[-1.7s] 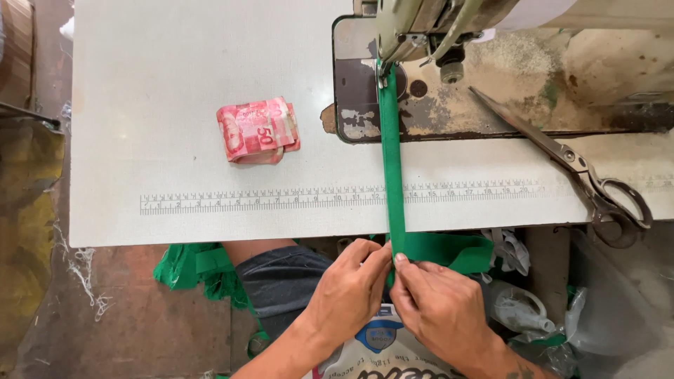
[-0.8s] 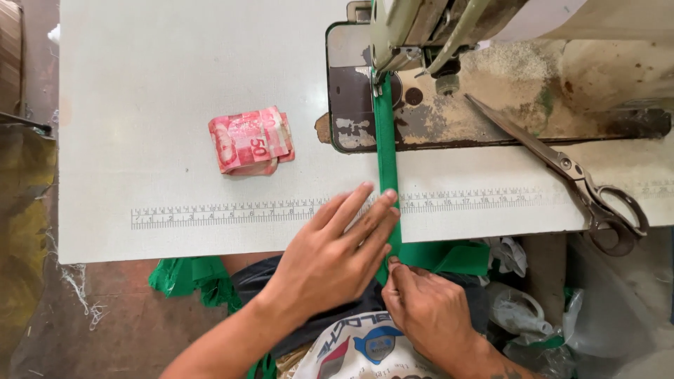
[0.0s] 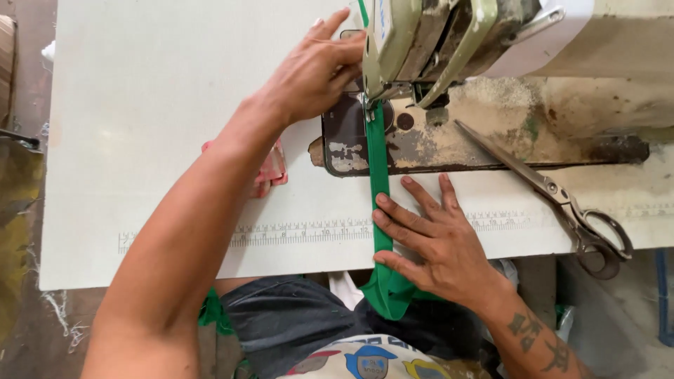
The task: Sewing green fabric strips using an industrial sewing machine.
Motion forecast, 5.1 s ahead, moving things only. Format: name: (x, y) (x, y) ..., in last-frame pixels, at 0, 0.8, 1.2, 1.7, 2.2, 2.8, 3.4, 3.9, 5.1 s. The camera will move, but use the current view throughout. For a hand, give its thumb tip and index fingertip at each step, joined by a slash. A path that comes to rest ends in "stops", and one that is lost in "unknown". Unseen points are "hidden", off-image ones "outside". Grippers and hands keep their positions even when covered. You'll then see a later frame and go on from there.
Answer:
long green fabric strip: (379, 184) (378, 157) (375, 184) (380, 226) (381, 223) (378, 208) (377, 217) (378, 217) (379, 171)
left hand: (354, 72)/(355, 75) (374, 21)/outside (352, 263)/(348, 267) (371, 294)/(365, 272) (368, 303)/(377, 274) (366, 261)/(387, 232) (365, 268)/(372, 241) (364, 262)/(369, 242) (379, 61)/(389, 24)
right hand: (378, 255)/(375, 211) (373, 191)/(365, 150) (400, 214)/(408, 182) (386, 302)/(406, 287) (383, 300)/(389, 295) (378, 297)/(386, 301) (383, 298)/(383, 289) (379, 300)/(381, 298) (376, 238)/(371, 192)

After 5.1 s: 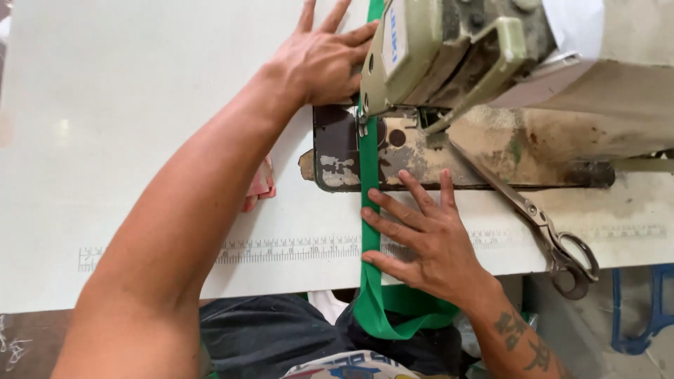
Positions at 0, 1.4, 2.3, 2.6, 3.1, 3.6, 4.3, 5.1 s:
long green fabric strip: (370, 184) (369, 234) (370, 237) (369, 235) (368, 229) (369, 204) (367, 174) (358, 188)
left hand: (375, 72)/(385, 36) (358, 307)/(351, 279) (365, 287)/(361, 265) (358, 293)/(368, 271) (357, 308)/(367, 275) (353, 310)/(376, 271) (361, 63)/(378, 27) (316, 300)/(312, 291)
right hand: (366, 254)/(365, 209) (374, 321)/(396, 289) (371, 314)/(373, 294) (373, 314)/(375, 293) (365, 324)/(371, 295) (371, 263)/(363, 221) (362, 243)/(359, 201) (399, 294)/(400, 274)

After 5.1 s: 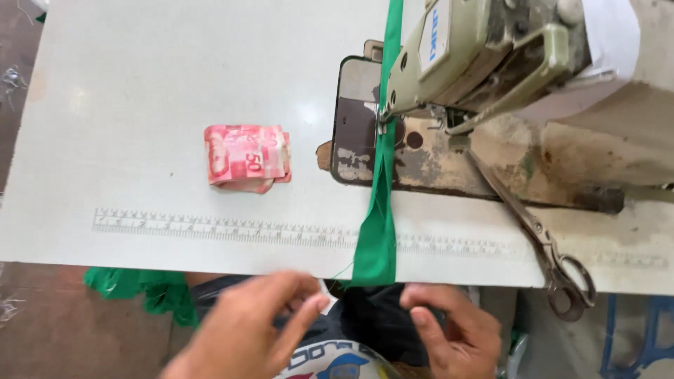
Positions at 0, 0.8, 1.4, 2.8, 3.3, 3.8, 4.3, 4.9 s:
long green fabric strip: (381, 189) (383, 242) (384, 240) (387, 173) (384, 183) (381, 222) (384, 254) (386, 236)
left hand: (328, 295)/(323, 285) (365, 327)/(375, 298) (365, 313)/(374, 292) (403, 58)/(405, 28) (369, 100)/(356, 104) (356, 307)/(351, 295) (373, 339)/(356, 299) (360, 327)/(372, 298)
right hand: (407, 300)/(410, 280) (378, 341)/(381, 333) (368, 331)/(377, 348) (376, 229)/(378, 190) (381, 196)/(375, 163) (375, 312)/(381, 294) (386, 342)/(394, 334) (377, 337)/(376, 337)

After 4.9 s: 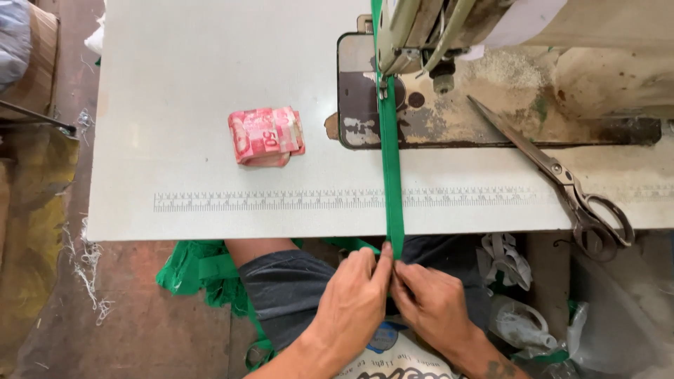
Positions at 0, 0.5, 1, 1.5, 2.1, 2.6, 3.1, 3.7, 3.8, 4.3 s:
long green fabric strip: (393, 184) (394, 175) (396, 174) (392, 176) (386, 129) (385, 129) (388, 171) (389, 169) (389, 166) (388, 156)
left hand: (381, 272)/(389, 245) (391, 268)/(399, 242) (391, 265)/(394, 248) (387, 264)/(392, 246) (376, 197)/(382, 174) (382, 179)/(384, 155) (379, 243)/(374, 228) (384, 252)/(388, 227) (383, 249)/(387, 226) (382, 220)/(396, 190)
right hand: (396, 279)/(396, 279) (397, 198)/(399, 145) (393, 197)/(389, 150) (390, 199)/(385, 155) (386, 190)/(380, 145) (389, 208)/(402, 184) (397, 241)/(410, 231) (394, 242)/(394, 230) (394, 243)/(394, 230) (391, 238)/(396, 236)

